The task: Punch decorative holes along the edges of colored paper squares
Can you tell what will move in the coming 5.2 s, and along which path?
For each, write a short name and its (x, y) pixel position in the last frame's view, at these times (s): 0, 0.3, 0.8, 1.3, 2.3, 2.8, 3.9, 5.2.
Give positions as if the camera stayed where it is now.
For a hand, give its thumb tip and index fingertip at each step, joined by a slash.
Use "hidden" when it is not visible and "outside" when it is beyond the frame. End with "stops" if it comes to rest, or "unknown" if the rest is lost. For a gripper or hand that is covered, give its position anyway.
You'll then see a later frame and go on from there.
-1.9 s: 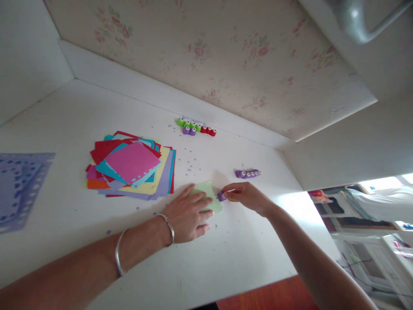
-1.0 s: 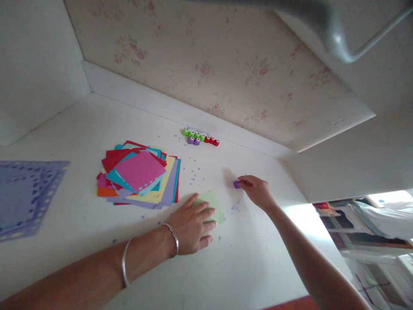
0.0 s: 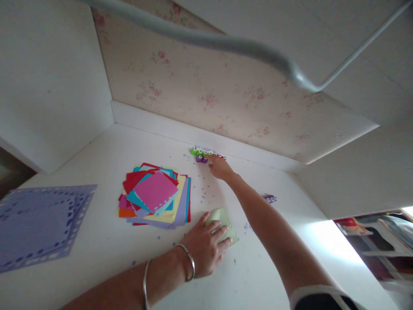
light green paper square: (221, 226) (221, 225) (228, 222) (229, 208) (227, 207) (227, 207) (226, 207) (220, 219)
purple craft punch: (205, 159) (212, 171) (246, 211) (243, 210) (241, 214) (240, 214) (241, 215) (238, 226)
left hand: (227, 254)/(233, 241) (223, 243)/(223, 243) (221, 241)/(227, 237) (213, 228)/(230, 221) (213, 227)/(227, 220) (213, 227)/(227, 220) (214, 227)/(227, 221) (227, 247)/(229, 234)
right hand: (211, 164)/(204, 157) (213, 173)/(212, 171) (250, 213)/(249, 208) (248, 214)/(244, 208) (244, 218)/(242, 211) (244, 217)/(242, 210) (243, 219)/(241, 212) (242, 225)/(236, 222)

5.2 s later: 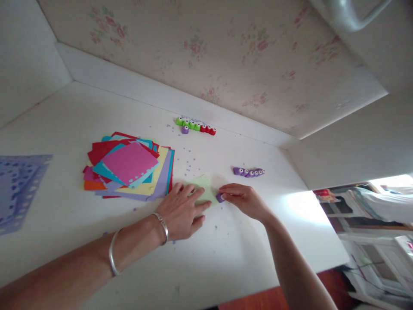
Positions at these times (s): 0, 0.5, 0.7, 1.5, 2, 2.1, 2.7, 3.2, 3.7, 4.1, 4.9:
light green paper square: (203, 191) (203, 193) (202, 194) (201, 198) (201, 197) (202, 198) (203, 200) (207, 197) (204, 193) (204, 193) (201, 190)
purple craft punch: (221, 197) (217, 195) (217, 196) (216, 196) (216, 196) (217, 197) (216, 195) (227, 185) (230, 171) (232, 169) hidden
purple craft punch: (185, 130) (185, 130) (185, 130) (185, 130) (185, 130) (185, 130) (185, 130) (185, 130) (185, 130) (185, 130) (193, 139)
left hand: (207, 217)/(210, 204) (207, 222)/(212, 207) (208, 223)/(212, 207) (209, 226)/(212, 209) (210, 227)/(212, 209) (210, 226)/(212, 209) (211, 230)/(214, 210) (209, 226)/(214, 211) (204, 214)/(210, 206) stops
right hand: (224, 196)/(219, 194) (220, 194)/(216, 191) (219, 195)/(215, 192) (216, 195)/(215, 193) (216, 194)/(216, 194) (216, 195)/(216, 195) (220, 195)/(216, 193) (232, 183)/(229, 180) (237, 171)/(230, 171) (235, 164)/(228, 162) (194, 136)/(192, 139)

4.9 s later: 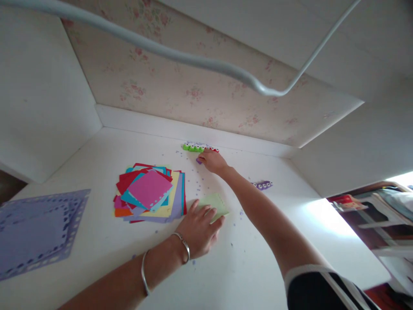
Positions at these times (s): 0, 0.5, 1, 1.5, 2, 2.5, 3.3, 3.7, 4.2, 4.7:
light green paper square: (213, 208) (211, 205) (219, 205) (221, 201) (221, 200) (221, 202) (216, 203) stops
purple craft punch: (200, 160) (223, 184) (241, 197) (238, 201) (237, 203) (236, 205) (233, 208) (231, 209) stops
left hand: (216, 231)/(225, 220) (208, 219)/(217, 214) (210, 216)/(224, 211) (213, 217)/(227, 214) (213, 216)/(227, 214) (213, 217)/(227, 215) (217, 220)/(222, 214) (213, 222)/(221, 217) (212, 224)/(219, 218) (212, 225)/(219, 218)
right hand: (201, 159)/(199, 161) (224, 187)/(222, 183) (241, 203)/(240, 194) (240, 209)/(238, 197) (240, 211)/(236, 199) (239, 211)/(234, 201) (239, 210)/(232, 205) (237, 211)/(231, 205) (234, 203)/(231, 203) (233, 206)/(230, 205)

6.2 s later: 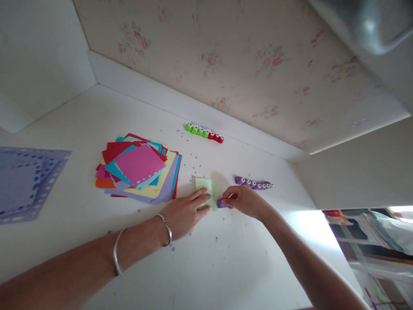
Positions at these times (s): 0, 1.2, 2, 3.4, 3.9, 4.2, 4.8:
purple craft punch: (221, 203) (241, 204) (238, 179) stops
red craft punch: (221, 139) (221, 139) (221, 139) (232, 192) (228, 195) stops
left hand: (199, 214)/(210, 209) (206, 212)/(211, 210) (204, 212)/(211, 208) (200, 207)/(214, 205) (204, 209)/(219, 207) stops
right hand: (223, 201)/(224, 204) (246, 207)/(239, 202) (241, 181)/(236, 171) (240, 194)/(236, 189) (235, 204)/(231, 191) stops

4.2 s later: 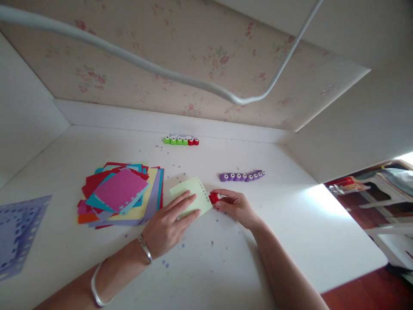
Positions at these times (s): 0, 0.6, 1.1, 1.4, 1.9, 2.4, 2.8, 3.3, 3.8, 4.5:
red craft punch: (214, 198) (214, 200) (213, 200) (212, 201) (213, 201) (212, 201) (212, 202) (209, 207) (207, 211) (205, 211)
left hand: (186, 218)/(200, 213) (184, 218)/(200, 213) (184, 218)/(200, 214) (184, 218)/(200, 215) (184, 218)/(201, 215) (185, 218)/(200, 214) (183, 217)/(200, 214) (196, 223)/(203, 214) stops
right hand: (218, 206)/(213, 193) (217, 207)/(212, 195) (216, 208)/(211, 197) (216, 209)/(211, 197) (215, 209)/(210, 197) (215, 209)/(210, 197) (214, 209)/(208, 199) (213, 207)/(208, 199) (211, 208)/(207, 209) (209, 209)/(206, 209)

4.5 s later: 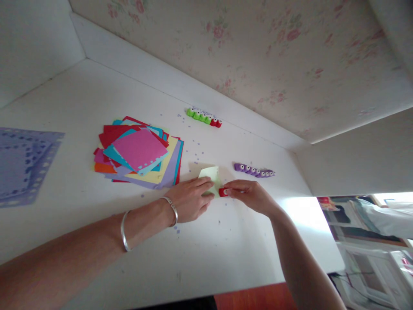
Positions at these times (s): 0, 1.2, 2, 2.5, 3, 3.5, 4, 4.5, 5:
light green paper square: (208, 182) (208, 181) (209, 179) (211, 180) (209, 180) (209, 181) (207, 176) (212, 172) (214, 172)
red craft punch: (223, 192) (224, 192) (241, 189) (252, 153) (240, 159) stops
red craft punch: (218, 124) (218, 124) (218, 124) (218, 124) (218, 124) (219, 125) (229, 144) (229, 178) (227, 179)
left hand: (211, 203)/(214, 198) (211, 202)/(216, 197) (210, 200)/(216, 195) (210, 200)/(217, 194) (197, 196)/(217, 189) (205, 197)/(213, 195) (200, 194)/(212, 190) (206, 191)/(221, 189) (207, 191)/(223, 189)
right hand: (229, 191)/(224, 191) (229, 193)/(225, 191) (247, 192)/(239, 188) (255, 157)/(250, 153) (247, 152)/(241, 150) (226, 128)/(219, 122) (235, 147)/(234, 140) (237, 184)/(235, 175) (234, 184)/(232, 176)

